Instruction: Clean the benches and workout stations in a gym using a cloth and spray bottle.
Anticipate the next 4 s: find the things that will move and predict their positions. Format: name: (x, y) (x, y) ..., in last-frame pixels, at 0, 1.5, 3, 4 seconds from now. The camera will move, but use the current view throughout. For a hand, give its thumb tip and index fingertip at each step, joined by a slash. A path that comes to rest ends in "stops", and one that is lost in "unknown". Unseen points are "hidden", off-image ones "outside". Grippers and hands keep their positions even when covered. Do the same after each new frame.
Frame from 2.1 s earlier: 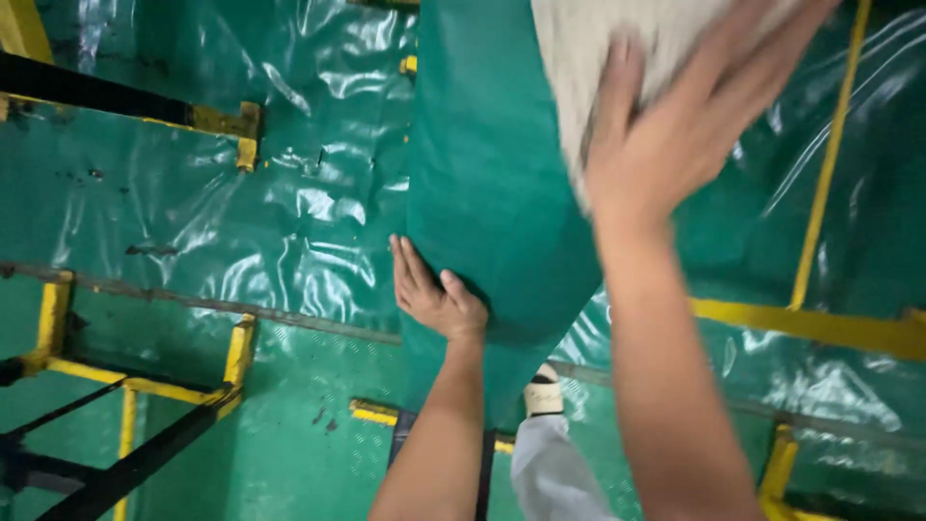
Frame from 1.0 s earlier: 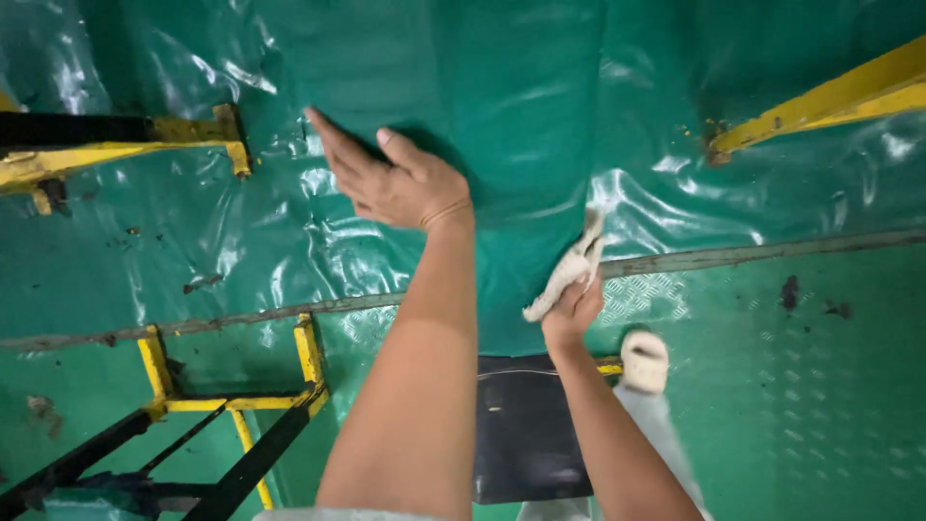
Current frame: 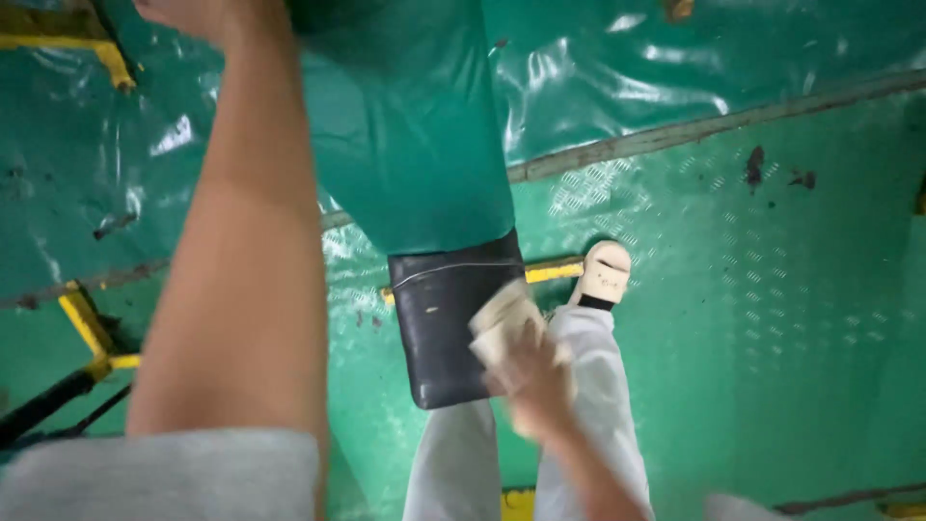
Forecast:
cream woven cloth: (509, 336) (483, 281) (440, 318) (542, 345)
right hand: (507, 361)/(520, 323) (448, 298)/(477, 258) (452, 349)/(434, 322) (528, 359)/(558, 335)

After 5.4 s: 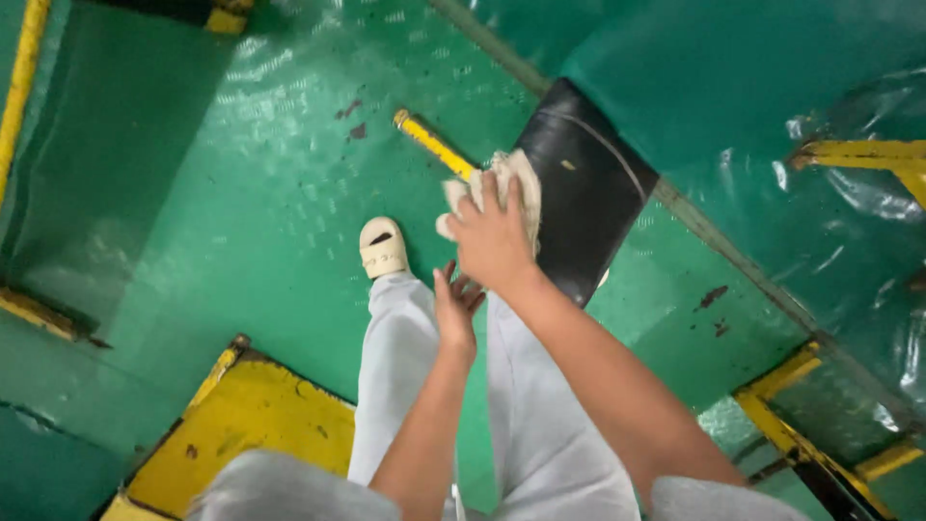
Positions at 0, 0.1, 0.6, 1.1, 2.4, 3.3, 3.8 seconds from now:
cream woven cloth: (495, 200) (484, 198) (479, 183) (491, 175) hidden hidden hidden
left hand: (435, 274)/(452, 261) (427, 268)/(446, 255) (441, 233)/(436, 213) (439, 227)/(450, 216) unknown
right hand: (462, 238)/(446, 215) (464, 247)/(454, 227) (456, 204)/(455, 181) (467, 195)/(472, 179) unknown

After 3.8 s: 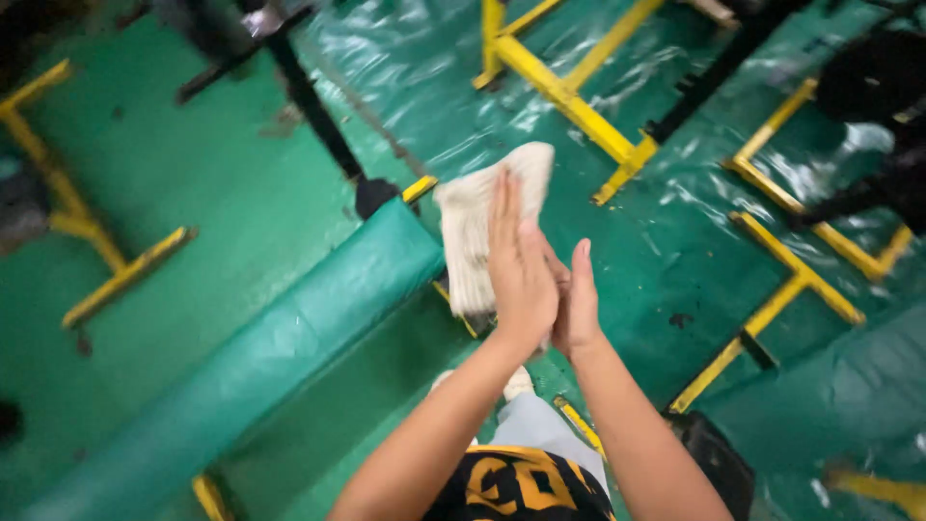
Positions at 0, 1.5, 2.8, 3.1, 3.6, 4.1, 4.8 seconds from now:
cream woven cloth: (488, 224) (530, 292) (576, 112) (633, 88) outside outside outside
left hand: (531, 236)/(512, 189) (536, 227)/(535, 236) (579, 60)/(561, 30) (717, 55)/(678, 53) outside outside outside
right hand: (588, 239)/(521, 227) (575, 270)/(546, 240) (686, 278)/(666, 279) (787, 244)/(767, 242) outside outside outside

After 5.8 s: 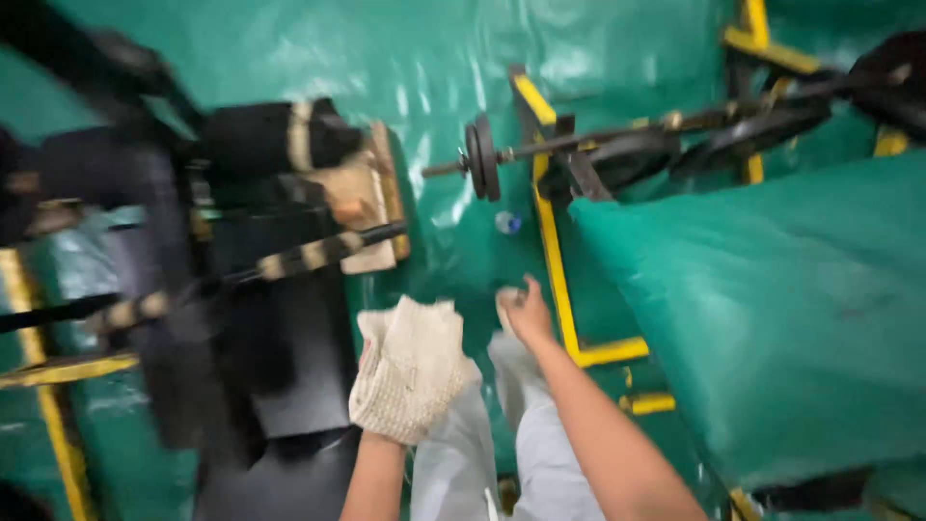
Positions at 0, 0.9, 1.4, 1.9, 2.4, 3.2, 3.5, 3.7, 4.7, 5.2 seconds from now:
cream woven cloth: (411, 368) (422, 338) (505, 418) (733, 474) (757, 270) (750, 228) (748, 205) (747, 204) (700, 236) (766, 250)
clear spray bottle with blue nozzle: (508, 223) (496, 264) outside outside outside outside outside outside (783, 511) (783, 512)
left hand: (366, 337)/(408, 314) (390, 309)/(426, 295) (483, 352)/(551, 352) (768, 414)/(789, 422) (764, 201)/(805, 222) (774, 159)/(797, 204) (771, 138)/(797, 181) (769, 137)/(798, 176) (734, 278)/(730, 239) (762, 306)/(796, 265)
right hand: (499, 299)/(525, 275) (504, 273)/(509, 250) outside outside outside outside outside outside (853, 430)/(860, 424) (880, 410)/(855, 406)

